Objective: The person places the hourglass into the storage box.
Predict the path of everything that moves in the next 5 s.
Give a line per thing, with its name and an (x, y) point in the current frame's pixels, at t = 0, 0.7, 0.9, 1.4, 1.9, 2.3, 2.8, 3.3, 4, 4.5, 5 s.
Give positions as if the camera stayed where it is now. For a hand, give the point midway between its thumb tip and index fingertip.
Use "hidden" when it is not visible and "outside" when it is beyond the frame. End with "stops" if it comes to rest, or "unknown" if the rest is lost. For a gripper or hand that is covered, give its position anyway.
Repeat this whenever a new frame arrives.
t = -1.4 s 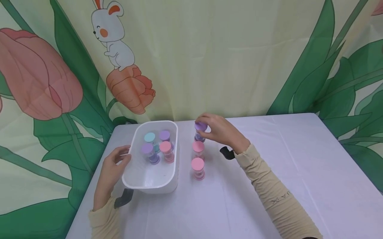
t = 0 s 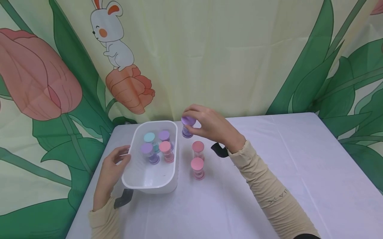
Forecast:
purple hourglass: (188, 126) (179, 125) (174, 126) (166, 130) (158, 137) (155, 142) (151, 150) (148, 153) (146, 156) (145, 159) (145, 162)
right hand: (187, 123) (176, 122) (172, 122) (162, 127) (154, 134) (152, 141) (146, 149) (142, 152) (141, 155) (138, 159) (139, 163)

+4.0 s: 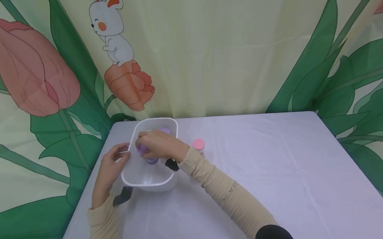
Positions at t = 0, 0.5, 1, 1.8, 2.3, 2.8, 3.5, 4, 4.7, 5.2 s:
purple hourglass: (147, 154) (145, 157) (145, 160) (145, 162) (146, 163) stops
right hand: (141, 153) (139, 157) (139, 160) (140, 162) (139, 163) (143, 158) (158, 153) (172, 147) (186, 143) (192, 144)

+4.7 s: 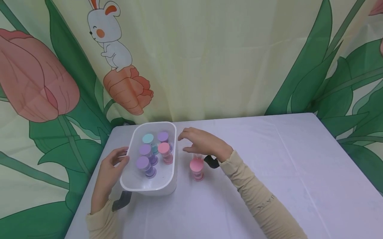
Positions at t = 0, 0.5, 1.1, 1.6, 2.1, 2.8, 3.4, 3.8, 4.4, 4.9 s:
pink hourglass: (197, 155) (197, 155) (197, 151) (196, 151) (194, 148) (191, 141) (190, 137) (188, 134) (181, 133) (172, 136)
right hand: (184, 146) (190, 147) (195, 151) (194, 152) (192, 147) (190, 140) (188, 135) (186, 132) (178, 130) (171, 134)

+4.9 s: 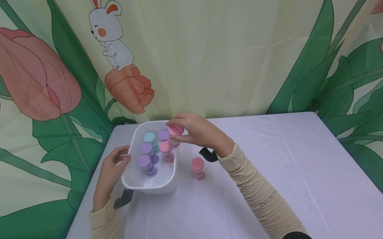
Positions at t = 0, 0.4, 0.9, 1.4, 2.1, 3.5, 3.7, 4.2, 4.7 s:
pink hourglass: (175, 135) (169, 138) (166, 144) (163, 146) (162, 148) (160, 157) (160, 159) stops
right hand: (172, 133) (165, 137) (162, 142) (160, 144) (157, 147) (156, 157) (157, 159) stops

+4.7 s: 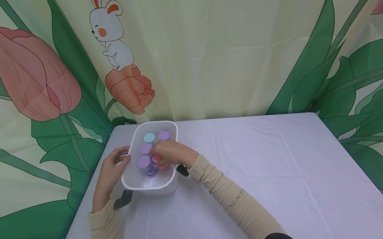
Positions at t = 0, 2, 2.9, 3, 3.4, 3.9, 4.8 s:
right hand: (157, 162) (168, 160) (184, 161) (186, 162) (191, 166) (194, 170) (194, 168)

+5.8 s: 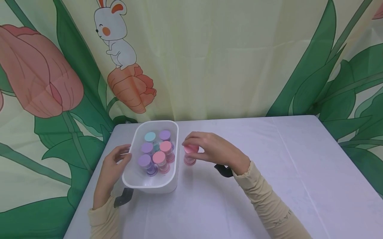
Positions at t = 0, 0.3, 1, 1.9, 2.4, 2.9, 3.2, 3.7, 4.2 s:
pink hourglass: (190, 153) (190, 151) (179, 150) (167, 160) (165, 166) (164, 170) stops
right hand: (188, 153) (186, 150) (174, 151) (162, 160) (160, 167) (161, 172) (161, 174) (163, 171) (162, 170)

